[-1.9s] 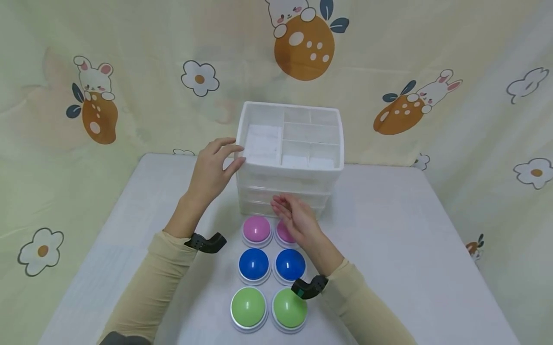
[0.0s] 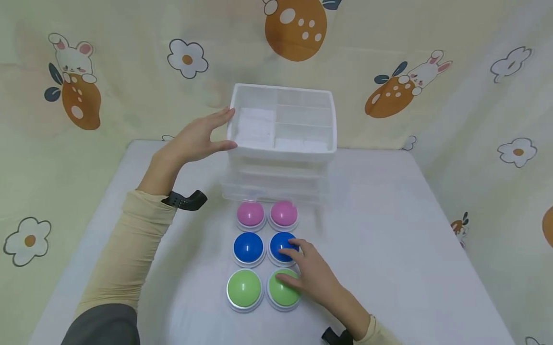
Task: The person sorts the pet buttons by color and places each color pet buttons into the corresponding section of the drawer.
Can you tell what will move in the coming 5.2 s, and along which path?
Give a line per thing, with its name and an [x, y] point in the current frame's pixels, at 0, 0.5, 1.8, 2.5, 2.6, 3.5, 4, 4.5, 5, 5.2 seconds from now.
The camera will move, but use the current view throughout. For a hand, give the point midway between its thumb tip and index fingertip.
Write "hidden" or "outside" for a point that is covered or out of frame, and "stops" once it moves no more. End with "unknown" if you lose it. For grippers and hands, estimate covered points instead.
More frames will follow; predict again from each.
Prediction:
green pet button: [283, 288] [284, 290] [261, 176] [257, 192] [257, 192] [253, 173] [255, 166] [254, 167] [253, 171] [252, 171]
clear plastic drawer: [275, 181] [275, 181] [275, 181] [273, 189] stops
right hand: [287, 259] [286, 276] [267, 172] [265, 186] [264, 186] [268, 179] [276, 175] [265, 207] [270, 186] [265, 179]

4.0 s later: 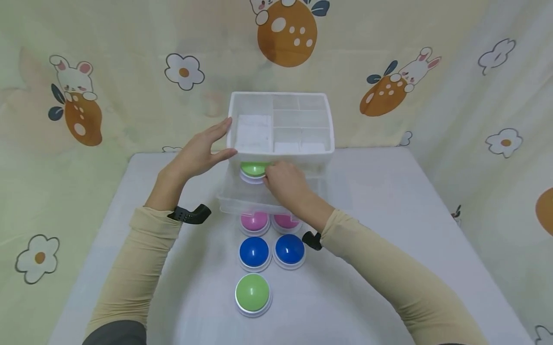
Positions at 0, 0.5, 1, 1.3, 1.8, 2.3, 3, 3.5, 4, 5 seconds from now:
green pet button: [252, 293] [252, 293] [252, 293] [252, 293] [252, 293] [252, 293] [251, 295] [256, 271] [289, 189] [296, 178]
right hand: [276, 178] [266, 210] [270, 189] [265, 183] [266, 179] unknown

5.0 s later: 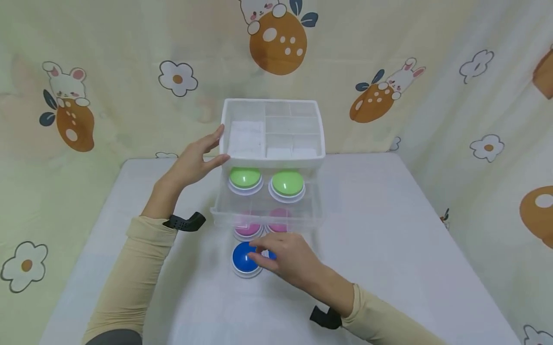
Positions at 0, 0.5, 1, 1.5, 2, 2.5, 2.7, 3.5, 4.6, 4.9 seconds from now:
blue pet button: [276, 254] [276, 254] [276, 254] [276, 254] [276, 254] [276, 254] [276, 254] [276, 254] [273, 254] [255, 204]
clear plastic drawer: [266, 199] [268, 191] [271, 180] [271, 172] stops
clear plastic drawer: hidden hidden hidden [271, 189] [271, 189] [271, 189] [271, 191] [269, 201] stops

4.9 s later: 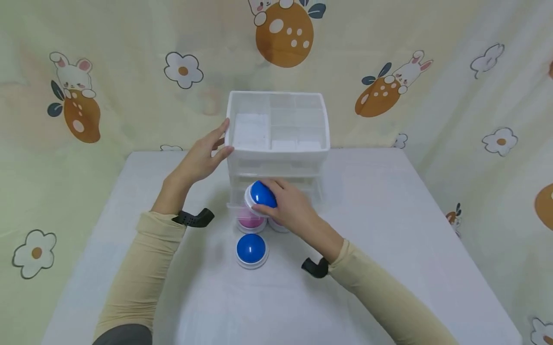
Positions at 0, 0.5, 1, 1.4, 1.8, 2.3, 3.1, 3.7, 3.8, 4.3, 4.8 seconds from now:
blue pet button: [251, 250] [251, 250] [251, 250] [251, 251] [249, 249] [281, 197] [287, 195] [286, 191] [285, 191] [280, 170] [280, 170]
right hand: [267, 196] [263, 193] [269, 198] [259, 255] [252, 254] [283, 200] [295, 192] [298, 191] [295, 193] [276, 220] [278, 196]

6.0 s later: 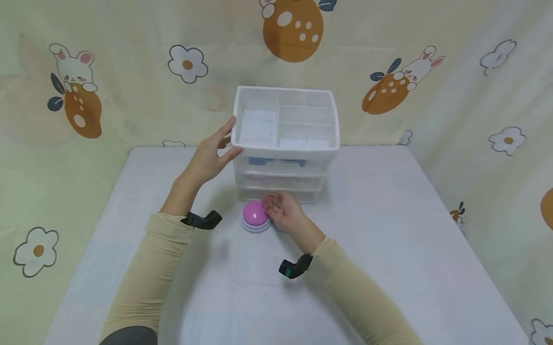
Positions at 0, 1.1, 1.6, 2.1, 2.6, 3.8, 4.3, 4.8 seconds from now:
pink pet button: [255, 216] [255, 216] [255, 216] [241, 227] [242, 226] [238, 234] [246, 215] [259, 203]
pink pet button: hidden [288, 220] [332, 231] stops
clear plastic drawer: [280, 195] [279, 195] [279, 195] [279, 195] [279, 195] [276, 210] stops
right hand: [283, 192] [290, 219] [285, 216] [250, 217] [288, 195] [240, 234] [252, 212] [266, 196]

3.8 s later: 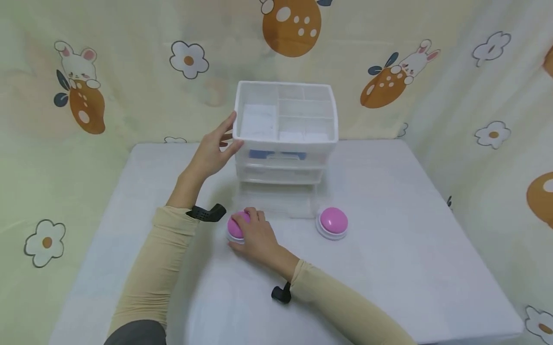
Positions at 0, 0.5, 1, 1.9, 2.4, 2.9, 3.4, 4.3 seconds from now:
pink pet button: [240, 227] [248, 207] [260, 196] [261, 199] [261, 196] stops
pink pet button: [333, 222] [333, 222] [333, 222] [333, 222] [333, 222] [331, 224] [333, 216] [290, 199]
right hand: [242, 226] [254, 205] [267, 189] [272, 196] [277, 199] [345, 201] [336, 208] [297, 196]

